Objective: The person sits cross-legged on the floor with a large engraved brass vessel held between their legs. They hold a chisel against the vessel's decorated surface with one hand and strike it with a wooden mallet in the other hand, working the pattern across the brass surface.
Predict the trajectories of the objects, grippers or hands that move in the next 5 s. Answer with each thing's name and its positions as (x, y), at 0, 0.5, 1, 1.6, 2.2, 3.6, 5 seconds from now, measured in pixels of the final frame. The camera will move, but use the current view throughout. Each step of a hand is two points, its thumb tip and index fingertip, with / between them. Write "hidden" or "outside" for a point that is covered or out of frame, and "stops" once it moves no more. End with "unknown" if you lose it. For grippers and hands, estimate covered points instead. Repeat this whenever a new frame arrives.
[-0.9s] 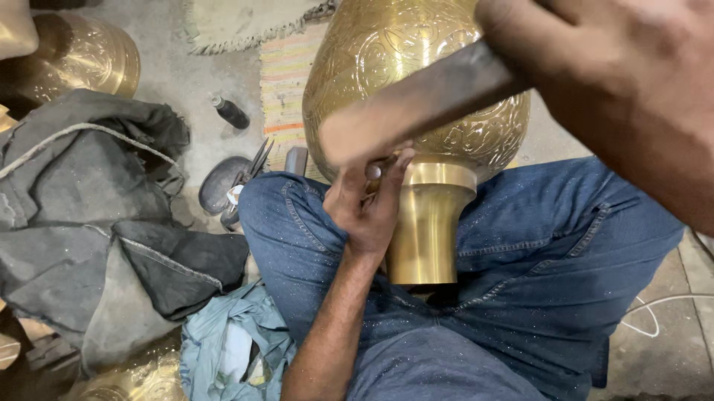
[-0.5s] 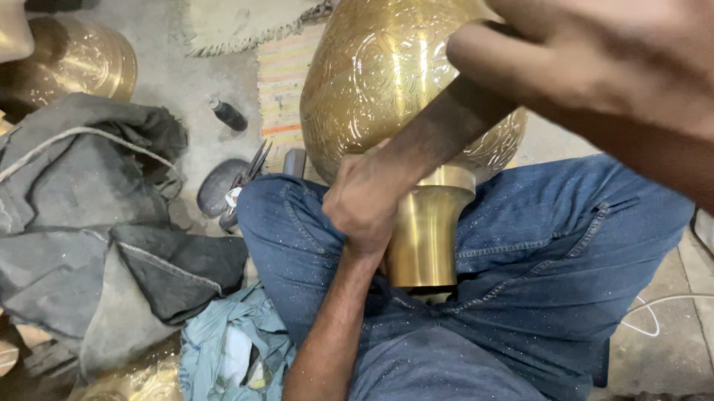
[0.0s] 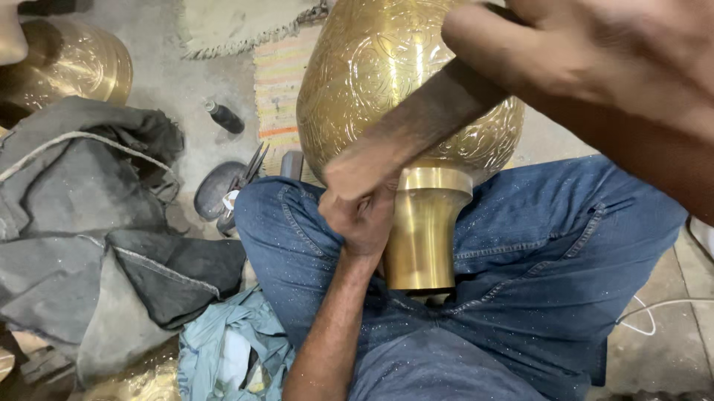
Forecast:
wooden mallet stick: (452, 100) (456, 104) hidden hidden hidden (464, 103) (556, 65)
small metal chisel: hidden hidden (376, 166) (378, 162) (379, 164) hidden (365, 131)
left hand: (391, 170)/(377, 163) (396, 167)/(381, 162) (398, 163)/(383, 141) (394, 160)/(384, 147) (390, 167)/(382, 149) (390, 167)/(384, 163) (385, 137)/(381, 130)
right hand: (490, 62)/(493, 48) (482, 13)/(455, 1) (494, 54)/(504, 59) (500, 43)/(502, 28) (488, 49)/(497, 45) (493, 77)/(492, 67) (572, 63)/(591, 50)

